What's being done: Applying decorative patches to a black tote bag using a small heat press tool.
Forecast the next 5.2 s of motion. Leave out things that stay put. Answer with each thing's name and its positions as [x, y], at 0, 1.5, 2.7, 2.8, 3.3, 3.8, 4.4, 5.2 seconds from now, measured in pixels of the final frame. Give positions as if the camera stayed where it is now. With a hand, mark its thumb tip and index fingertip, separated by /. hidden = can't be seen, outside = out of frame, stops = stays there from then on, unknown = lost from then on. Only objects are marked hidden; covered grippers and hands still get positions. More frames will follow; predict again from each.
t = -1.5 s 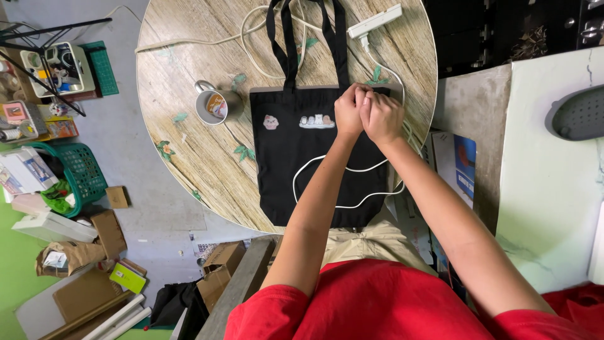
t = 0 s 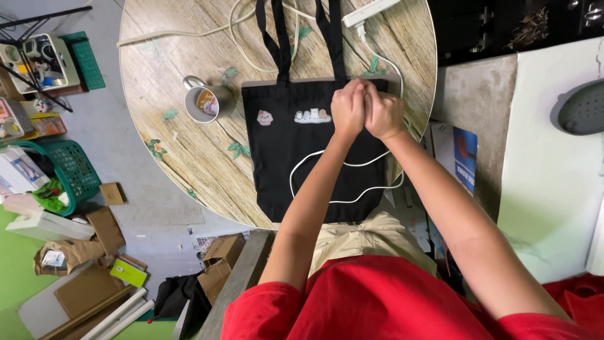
right hand: [365, 93]/[362, 84] [366, 94]/[366, 98] stops

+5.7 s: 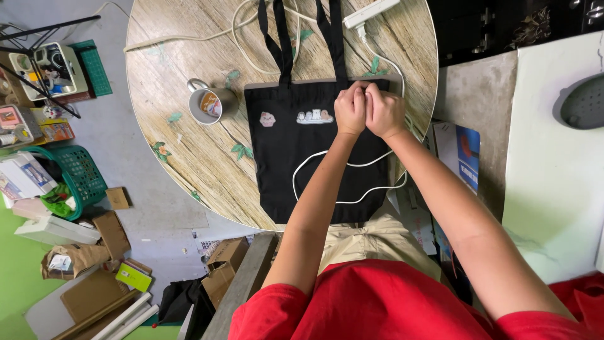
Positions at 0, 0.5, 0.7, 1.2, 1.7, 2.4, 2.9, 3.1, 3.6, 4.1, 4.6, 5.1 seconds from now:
white and blue mini heat press: hidden hidden [363, 107] [391, 99] [372, 104] hidden hidden hidden hidden [380, 99] stops
left hand: [360, 87]/[369, 85] [361, 84]/[368, 80] [344, 95]/[351, 91] [344, 122]/[344, 115] [343, 115]/[344, 109] [401, 95]/[397, 86] [389, 94]/[394, 90] [387, 95]/[395, 91] [384, 97]/[393, 92] [383, 95]/[389, 87] [381, 96]/[386, 89] [380, 97]/[385, 92]
right hand: [366, 91]/[366, 94] [363, 93]/[365, 84] [356, 99]/[365, 96] [383, 88]/[399, 86] [365, 91]/[382, 93] [375, 94]/[383, 89] [380, 91]/[382, 93] [381, 91]/[382, 93] [382, 91]/[382, 94] [378, 90]/[378, 92] [378, 93]/[379, 95] [374, 96]/[378, 96]

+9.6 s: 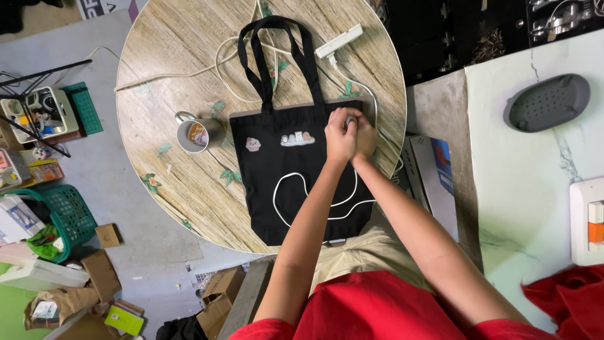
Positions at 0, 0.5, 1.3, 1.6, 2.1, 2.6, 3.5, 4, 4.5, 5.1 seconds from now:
white and blue mini heat press: [350, 124] [350, 122] [352, 122] [351, 121] [352, 121] [351, 120] [349, 123] [352, 133] [380, 127] [352, 132]
left hand: [353, 120]/[358, 114] [353, 119]/[358, 114] [354, 119]/[359, 114] [354, 119]/[359, 113] [355, 118]/[359, 114] [353, 117]/[356, 108] [353, 122]/[356, 112] [353, 121]/[355, 111] [320, 121]/[322, 114] [317, 123]/[320, 117]
right hand: [349, 118]/[352, 117] [348, 117]/[352, 116] [349, 117]/[354, 117] [348, 116]/[353, 118] [350, 117]/[354, 117] [350, 114]/[354, 120] [350, 117]/[352, 123] [349, 119]/[353, 125] [383, 116]/[386, 119] [344, 123]/[349, 127]

